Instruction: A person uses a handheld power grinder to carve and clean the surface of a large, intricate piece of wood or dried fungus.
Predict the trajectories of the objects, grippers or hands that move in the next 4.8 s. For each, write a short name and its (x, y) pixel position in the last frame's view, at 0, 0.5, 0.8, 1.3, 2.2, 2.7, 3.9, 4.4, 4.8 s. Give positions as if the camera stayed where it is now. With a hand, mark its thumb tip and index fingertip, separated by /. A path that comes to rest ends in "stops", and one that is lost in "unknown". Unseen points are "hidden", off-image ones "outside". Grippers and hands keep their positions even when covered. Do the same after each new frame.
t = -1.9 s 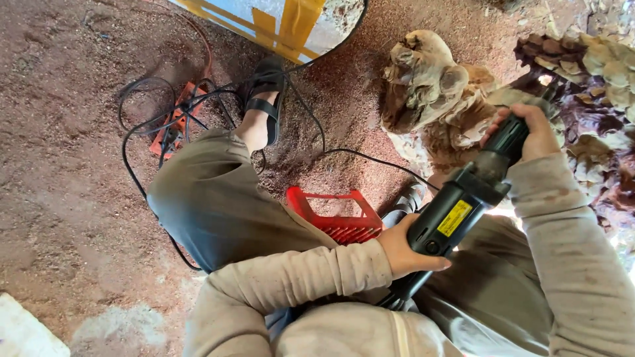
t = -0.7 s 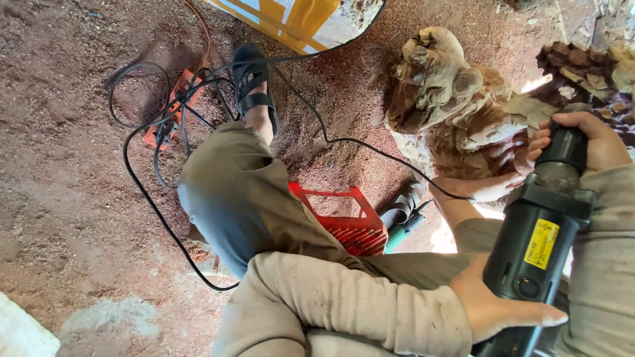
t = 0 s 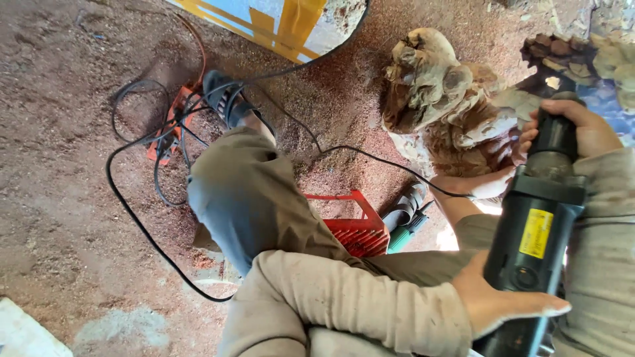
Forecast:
black handheld power grinder with yellow label: (542, 208) (504, 223) (484, 214) (510, 216) (557, 232) (553, 228) (574, 243) (569, 240) (514, 232)
left hand: (563, 304)/(560, 273) (498, 316)/(469, 276) (459, 296)/(444, 252) (502, 302)/(470, 260) (588, 329)/(537, 283) (574, 323)/(529, 282) (625, 353)/(553, 296) (618, 351)/(544, 290) (512, 324)/(476, 275)
right hand: (543, 102)/(533, 116) (525, 124)/(521, 129) (528, 127)/(526, 125) (542, 123)/(535, 119) (550, 123)/(547, 128) (552, 120)/(552, 129) (548, 133)/(546, 136) (544, 130)/(546, 141) (537, 134)/(533, 132)

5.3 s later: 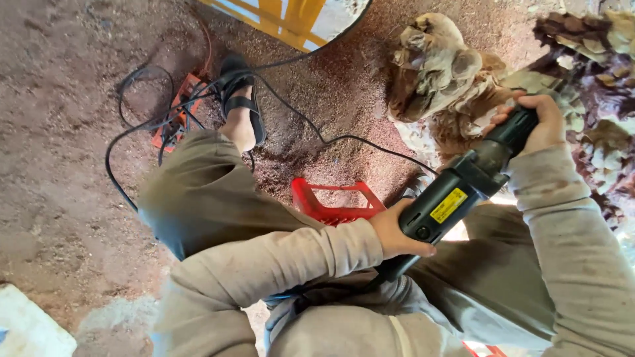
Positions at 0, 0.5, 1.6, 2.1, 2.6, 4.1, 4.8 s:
black handheld power grinder with yellow label: (468, 181) (470, 170) (454, 169) (497, 169) (539, 183) (586, 183) (571, 196)
left hand: (431, 252)/(420, 210) (429, 237)/(419, 201) (417, 235)/(407, 194) (482, 247)/(449, 215) (541, 264)/(497, 235) (570, 245)/(554, 235) (581, 284)/(534, 258)
right hand: (517, 101)/(512, 95) (523, 89)/(511, 88) (506, 87)/(501, 83) (532, 79)/(518, 81) (547, 87)/(536, 93) outside (557, 99)/(537, 105)

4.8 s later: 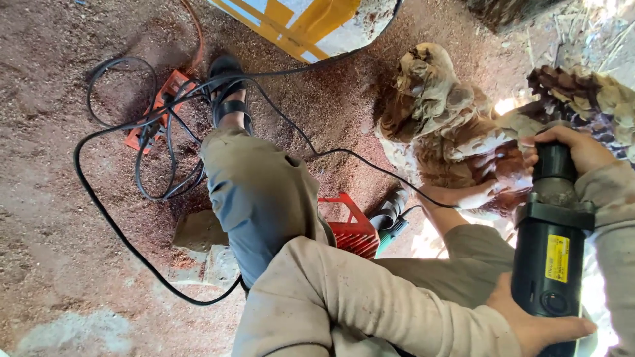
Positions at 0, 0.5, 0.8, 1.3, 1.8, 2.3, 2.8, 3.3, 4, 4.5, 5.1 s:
black handheld power grinder with yellow label: (554, 230) (569, 216) (553, 204) (497, 202) (448, 202) (450, 189) (458, 171) (496, 158) (444, 187) (458, 202) (459, 196)
left hand: (588, 326)/(525, 287) (608, 296)/(544, 282) (597, 300)/(536, 265) (502, 288)/(472, 248) (422, 265)/(414, 227) (429, 251)/(418, 218) (433, 237)/(413, 200) (500, 247)/(456, 207) (435, 260)/(414, 224) (435, 259)/(423, 224) (433, 258)/(421, 221)
right hand: (538, 136)/(519, 139) (531, 130)/(529, 140) (530, 120)/(531, 129) (522, 119)/(514, 122) (498, 128)/(495, 129) (493, 114)/(489, 123) (511, 97)/(502, 105) (526, 87)/(518, 93) (495, 109)/(486, 121) (508, 125)/(506, 129) (504, 118)/(500, 128)

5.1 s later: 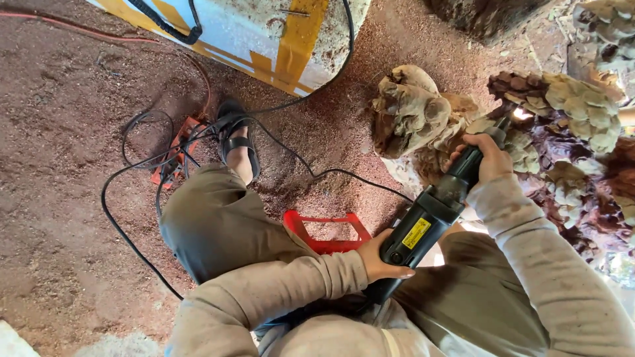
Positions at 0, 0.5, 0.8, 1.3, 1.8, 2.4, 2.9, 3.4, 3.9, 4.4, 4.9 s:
black handheld power grinder with yellow label: (432, 214) (425, 214) (421, 210) (395, 203) (382, 180) (382, 184) (388, 186) (388, 187) (391, 188) stops
left hand: (412, 277)/(403, 241) (404, 277)/(397, 241) (399, 269)/(396, 236) (369, 255)/(369, 219) (346, 228)/(355, 183) (344, 235)/(345, 193) (347, 234)/(355, 198) (349, 235)/(357, 197) (353, 235)/(359, 199) (357, 237)/(363, 198) (357, 239)/(361, 203)
right hand: (460, 136)/(462, 146) (458, 141)/(460, 138) (456, 141)/(459, 138) (441, 140)/(455, 140) (441, 117)/(450, 123) (444, 127)/(452, 131) (449, 127)/(457, 131) (447, 125)/(456, 130) (450, 129)/(448, 136) (455, 129)/(452, 136) (455, 129)/(449, 139)

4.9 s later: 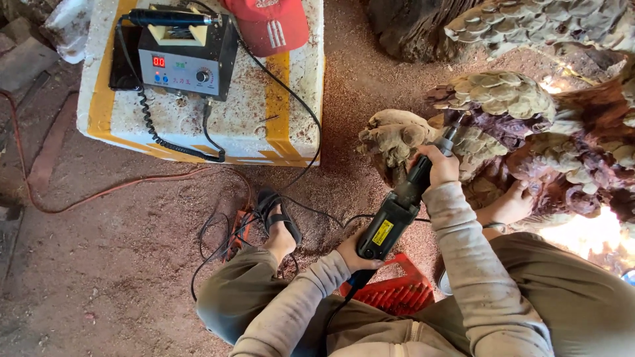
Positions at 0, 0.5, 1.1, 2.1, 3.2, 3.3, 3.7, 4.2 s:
black handheld power grinder with yellow label: (396, 213) (396, 213) (424, 238) (435, 227) (439, 243) (440, 243) (474, 239) (497, 228)
left hand: (382, 272)/(378, 237) (384, 270)/(379, 236) (422, 298)/(414, 270) (440, 296)/(424, 265) (447, 324)/(425, 283) (448, 325)/(423, 282) (492, 327)/(467, 288) (511, 333)/(493, 281)
right hand: (418, 147)/(417, 156) (416, 150)/(416, 155) (425, 165)/(433, 171) (433, 148)/(434, 156) (435, 164)/(439, 168) (438, 163)/(440, 166) (454, 155)/(457, 160) (468, 145)/(468, 151)

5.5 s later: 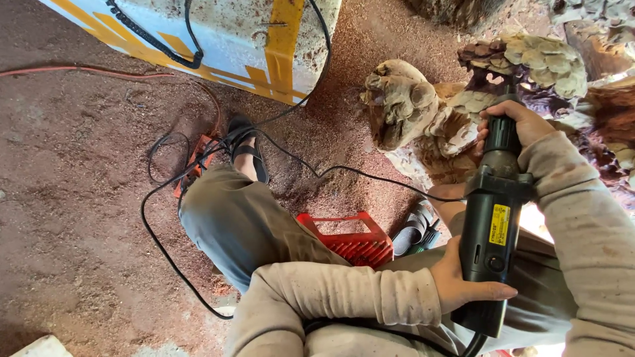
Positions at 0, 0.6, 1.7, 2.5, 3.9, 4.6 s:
black handheld power grinder with yellow label: (497, 198) (497, 197) (479, 211) (477, 195) (473, 197) (463, 196)
left hand: (507, 291)/(474, 241) (510, 291)/(484, 247) (475, 297)/(454, 247) (465, 272)/(451, 235) (470, 277)/(453, 242) (460, 278)/(445, 245)
right hand: (486, 111)/(484, 114) (486, 111)/(481, 118) (481, 121)/(481, 125) (474, 110)/(476, 115) (464, 110)/(471, 116) (459, 111)/(464, 118)

